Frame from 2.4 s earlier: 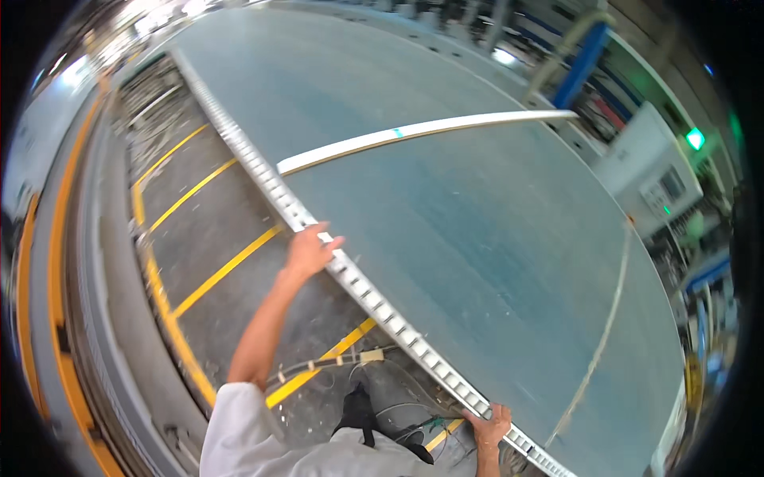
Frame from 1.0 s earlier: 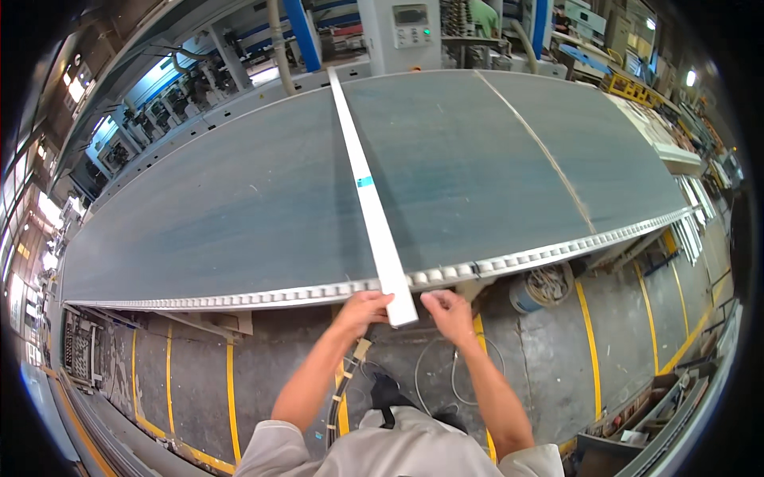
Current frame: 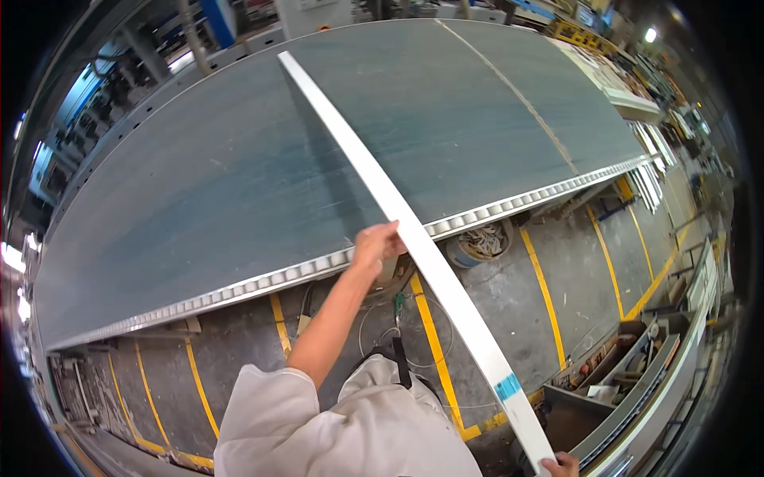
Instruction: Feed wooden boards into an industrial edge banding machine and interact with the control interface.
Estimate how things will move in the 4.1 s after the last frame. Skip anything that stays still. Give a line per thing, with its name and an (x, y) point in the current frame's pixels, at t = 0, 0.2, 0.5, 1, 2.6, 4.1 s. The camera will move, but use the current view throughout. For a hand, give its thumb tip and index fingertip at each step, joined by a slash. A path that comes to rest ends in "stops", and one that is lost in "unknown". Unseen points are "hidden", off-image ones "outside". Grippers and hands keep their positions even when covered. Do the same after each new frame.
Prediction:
long white board with blue label: (424, 250) (484, 283) (516, 359) (587, 347) (661, 434) (645, 459)
left hand: (392, 221)/(398, 228) (382, 196)/(386, 191) (428, 161)/(431, 165) (588, 152)/(587, 149) (689, 357)/(686, 358) (659, 402)/(663, 410)
right hand: (541, 464)/(548, 457) outside outside (585, 469)/(602, 474) outside outside

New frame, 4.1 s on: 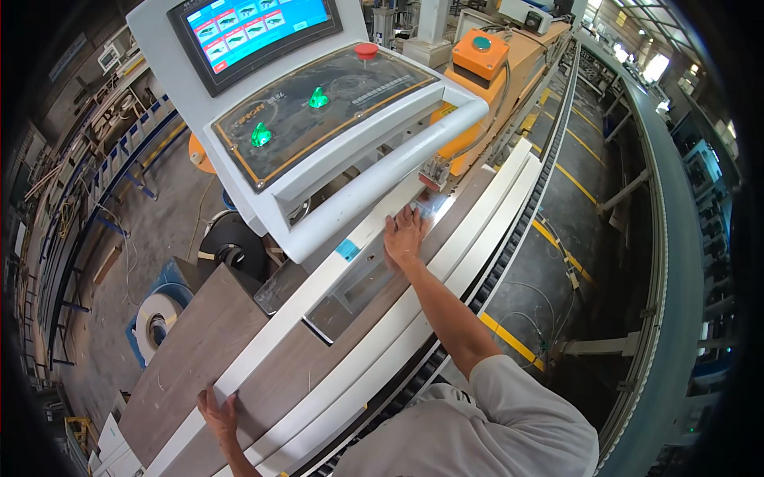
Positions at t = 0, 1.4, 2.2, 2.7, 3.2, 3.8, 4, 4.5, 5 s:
long white board with blue label: (298, 306) (332, 266) (321, 279) (332, 262) (345, 252) (343, 252) (340, 261) (332, 270) (329, 274)
left hand: (233, 399)/(209, 385) (277, 351)/(230, 334) (258, 368)/(218, 357) (255, 371)/(217, 360) (259, 366)/(224, 356) (258, 365)/(223, 356) (258, 367)/(227, 355) (262, 364)/(228, 353) (268, 358)/(230, 350)
right hand: (386, 219)/(401, 208) (382, 210)/(406, 200) (383, 212)/(408, 201) (380, 214)/(408, 202) (381, 212)/(408, 201) (379, 212)/(406, 201) (382, 214)/(408, 202) (393, 208)/(417, 195) (394, 207)/(415, 191)

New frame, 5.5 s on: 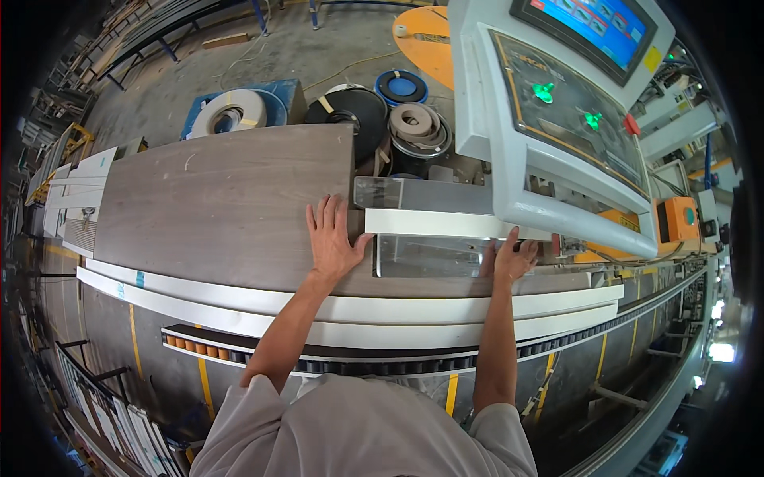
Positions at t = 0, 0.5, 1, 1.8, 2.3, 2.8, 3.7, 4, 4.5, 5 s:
long white board with blue label: (454, 224) (486, 228) (506, 229) (538, 231) hidden hidden hidden hidden hidden hidden
long white board with blue label: (358, 335) (358, 335) (358, 335) (358, 335) (358, 335) (345, 326) (269, 317) (227, 326) (200, 305) (307, 297)
left hand: (369, 234)/(348, 201) (427, 236)/(409, 198) (397, 221)/(378, 186) (350, 285)/(334, 254) (330, 328)/(323, 292) (340, 342)/(331, 313) (302, 343)/(274, 314) (262, 342)/(242, 317) (249, 329)/(232, 302) (198, 292)/(183, 262)
right hand: (514, 229)/(532, 236) (486, 236)/(506, 238) (469, 239)/(510, 238) (505, 242)/(520, 239) (466, 369)/(483, 370) (460, 346)/(495, 316) (500, 341)/(519, 321) (476, 351)/(517, 334) (485, 355)/(518, 333) (384, 328)/(415, 291)

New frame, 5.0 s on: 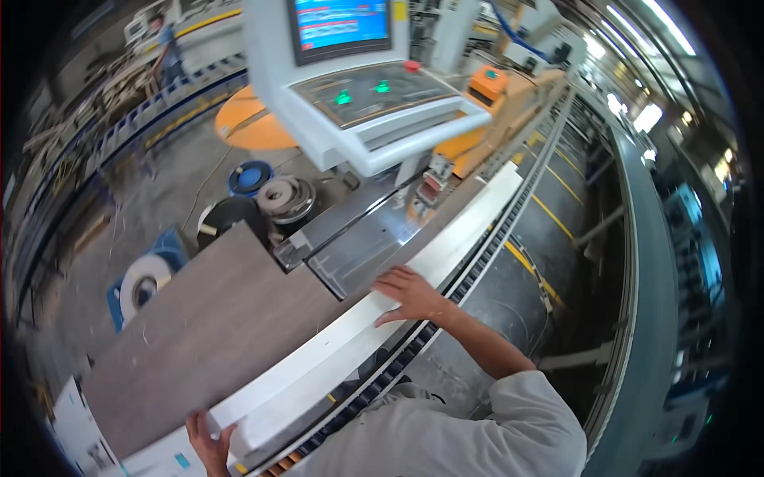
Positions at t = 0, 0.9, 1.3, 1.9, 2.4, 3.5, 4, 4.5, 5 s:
long white board with blue label: (313, 355) (295, 313) (268, 312) (272, 301) (254, 303) (286, 287) (309, 270) (287, 290) (222, 336)
left hand: (235, 430)/(204, 416) (190, 422)/(168, 404) (184, 409)/(163, 393) (186, 399)/(165, 384) (192, 389)/(172, 370) (222, 369)/(198, 353) (243, 346)/(221, 333) (269, 326)/(239, 315) (265, 323)/(234, 314)
right hand: (380, 325)/(375, 284) (342, 270)/(382, 248) (338, 258)/(366, 243) (333, 261)/(375, 234) (352, 256)/(384, 225) (373, 228)/(406, 205) (394, 210)/(424, 192) (402, 205)/(408, 200) (402, 194)/(415, 198)

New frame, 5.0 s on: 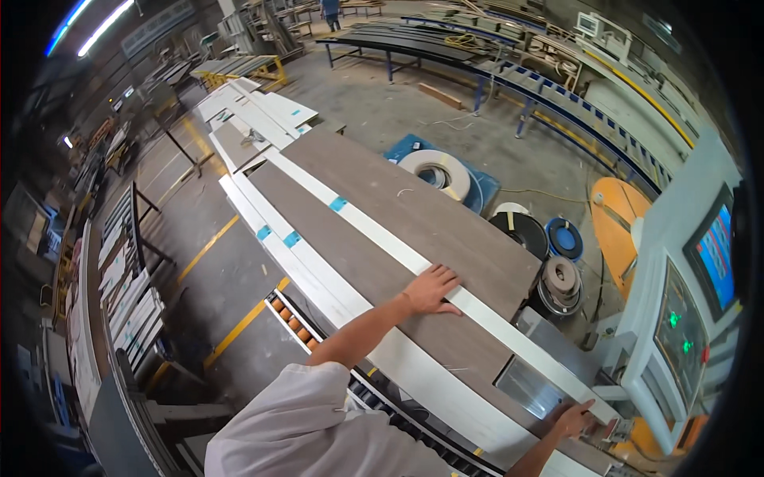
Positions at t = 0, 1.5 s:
long white board with blue label: (430, 270) (516, 345)
left hand: (458, 313)/(459, 280) (421, 290)/(431, 270)

